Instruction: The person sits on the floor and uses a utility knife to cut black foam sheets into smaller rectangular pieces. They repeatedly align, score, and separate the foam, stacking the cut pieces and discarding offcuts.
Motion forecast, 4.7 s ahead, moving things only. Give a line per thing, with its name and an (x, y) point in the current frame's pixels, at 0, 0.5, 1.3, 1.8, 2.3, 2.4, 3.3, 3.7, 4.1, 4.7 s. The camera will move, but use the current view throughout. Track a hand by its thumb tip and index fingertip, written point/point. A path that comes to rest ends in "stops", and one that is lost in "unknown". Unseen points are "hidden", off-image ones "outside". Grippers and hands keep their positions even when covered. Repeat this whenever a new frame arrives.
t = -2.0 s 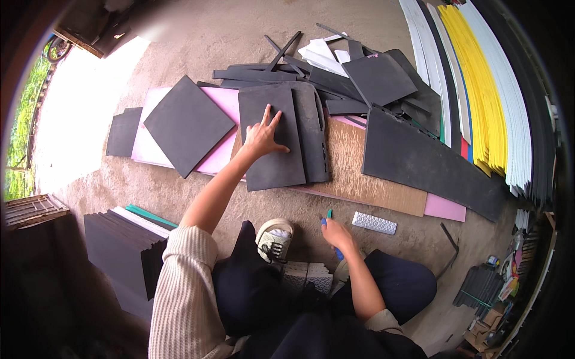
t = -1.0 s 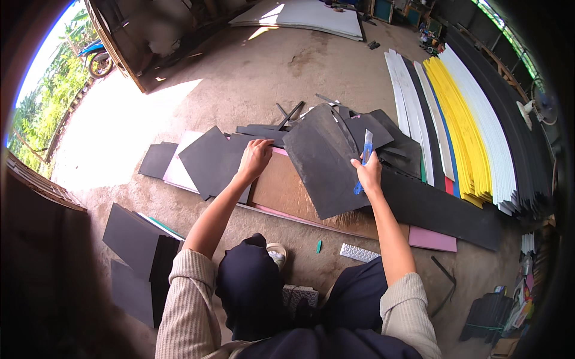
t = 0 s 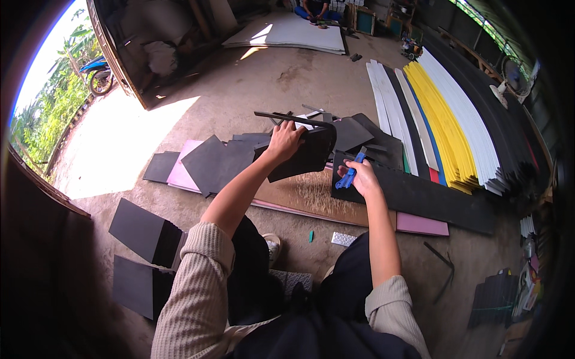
blue utility knife: (351, 170) (341, 159) (319, 174) (316, 180) (307, 197) (308, 201) (317, 185) (316, 193) (316, 193) hidden
black rectangular foam piece: (300, 156) (296, 165) (293, 169) (292, 166) (292, 155) (293, 154) (239, 148) (221, 171) (183, 178) (137, 230)
left hand: (303, 143)/(303, 128) (301, 150)/(302, 136) (310, 146)/(302, 139) (306, 151)/(301, 144) (308, 145)/(302, 139) (308, 145)/(303, 138) (209, 159)/(209, 159) (233, 198)/(226, 197) (199, 213)/(187, 206) (160, 256)/(147, 256)
right hand: (347, 164)/(352, 157) (340, 156)/(341, 160) (313, 161)/(320, 162) (310, 163)/(312, 170) (301, 184)/(304, 189) (301, 188)/(304, 193) (322, 191)/(322, 185) (279, 179)/(281, 176) (231, 180)/(229, 179) (172, 215)/(173, 212)

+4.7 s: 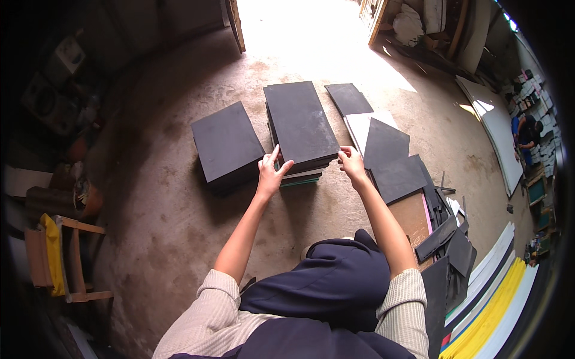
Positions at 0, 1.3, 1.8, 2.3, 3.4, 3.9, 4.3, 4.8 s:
blue utility knife: hidden (407, 249) (423, 278) (425, 307) (423, 331) (445, 280) (426, 243) (428, 302)
black rectangular foam template: (398, 178) (398, 178) (398, 178) (398, 178) (398, 178) (398, 178) (398, 178) (435, 222)
narrow black foam offcut: (437, 239) (437, 239) (431, 240) (436, 235) (462, 232) stops
long black foam sheet: (435, 305) (435, 305) (435, 305) (435, 305) (428, 321) (421, 282) stops
left hand: (294, 162)/(278, 145) (399, 216)/(403, 213) (430, 232)/(436, 218) (422, 251)/(431, 226) (432, 264)/(431, 259) (410, 200)/(410, 195) (369, 177)/(353, 164) (413, 196)/(412, 194)
right hand: (338, 150)/(339, 148) (405, 262)/(412, 257) (415, 288)/(422, 283) (413, 313)/(416, 314) (412, 333)/(413, 334) (434, 294)/(438, 290) (415, 253)/(421, 248) (420, 306)/(424, 307)

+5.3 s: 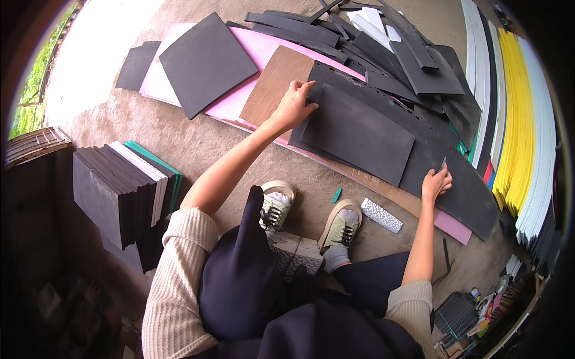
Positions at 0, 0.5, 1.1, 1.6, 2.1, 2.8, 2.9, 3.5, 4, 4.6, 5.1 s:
black rectangular foam template: (358, 133) (357, 127) (355, 123) stops
left hand: (317, 111)/(315, 81) (306, 147)/(315, 110) (296, 136)/(306, 104) (297, 137)/(309, 117) (299, 139)/(302, 126) (301, 140)/(303, 127) (300, 139)/(303, 128) (298, 137)/(300, 130) (294, 134)/(294, 128) (292, 133)/(292, 128) (295, 133)/(297, 126)
right hand: (430, 169)/(441, 165) (395, 142)/(413, 134) (397, 138)/(414, 132) (397, 138)/(414, 131) (399, 138)/(414, 131) (401, 139)/(415, 131) (401, 139)/(415, 131) (400, 140)/(412, 130) (395, 141)/(408, 130) stops

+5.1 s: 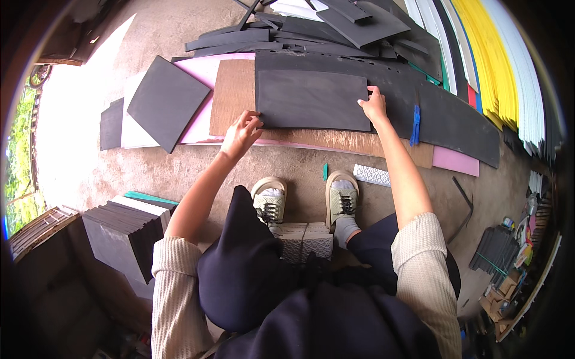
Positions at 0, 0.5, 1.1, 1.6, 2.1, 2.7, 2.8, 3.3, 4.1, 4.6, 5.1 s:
blue utility knife: (415, 123) (415, 123) (415, 123) (415, 123) (415, 123) (390, 109) (387, 103) (362, 96) (341, 87) (344, 95) (340, 87)
black rectangular foam template: (314, 100) (312, 100) (300, 101) (282, 103) (277, 105) stops
left hand: (261, 132)/(259, 125) (261, 104)/(252, 109) (251, 102)/(243, 106) (271, 108)/(247, 80) (312, 136)/(319, 101) (323, 131)/(317, 106) (322, 131)/(317, 102) (317, 138)/(321, 95) unknown
right hand: (358, 102)/(370, 88) (354, 109)/(368, 93) (341, 109)/(357, 92) (321, 108)/(338, 91) (345, 113)/(354, 104) (384, 118)/(391, 112) (377, 112)/(379, 112) (357, 103)/(351, 120) (333, 93)/(341, 91) stops

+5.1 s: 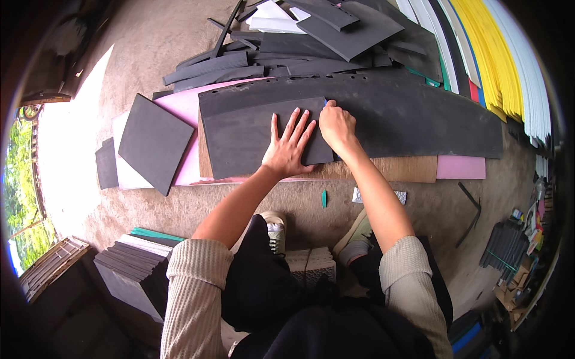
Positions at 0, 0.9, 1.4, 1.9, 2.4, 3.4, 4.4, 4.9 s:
blue utility knife: (331, 118) (344, 146) (356, 194) (357, 223) (352, 221) (367, 115) (372, 110) (360, 111)
black rectangular foam template: (268, 136) (267, 135) (267, 134) (268, 133) (268, 132) (271, 128) (275, 113) (276, 111)
right hand: (328, 112)/(332, 110) (327, 122)/(327, 128) (334, 147)/(332, 154) (333, 163)/(336, 161) (332, 177)/(336, 174) (335, 159)/(354, 143) (329, 144)/(355, 138) (330, 140)/(332, 139)

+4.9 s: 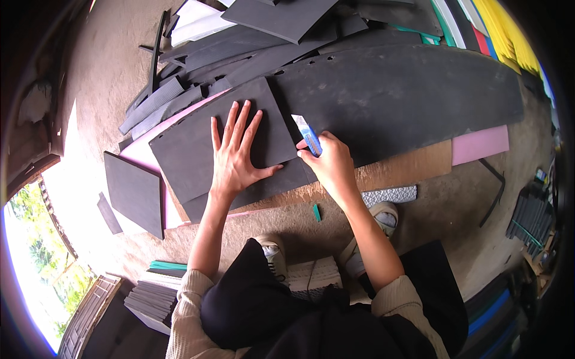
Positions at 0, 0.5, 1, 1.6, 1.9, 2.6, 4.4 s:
blue utility knife: (309, 138) (308, 136) (327, 132) (285, 93) (303, 119) (334, 173) (351, 173)
black rectangular foam template: (226, 138) (225, 139) (219, 140) (218, 140) (220, 142) (219, 139) (209, 141)
right hand: (302, 152)/(305, 150) (300, 150)/(302, 147) (314, 120)/(319, 120) (279, 87)/(287, 84) (290, 106)/(297, 101) (321, 158)/(330, 157) (340, 159)/(347, 157)

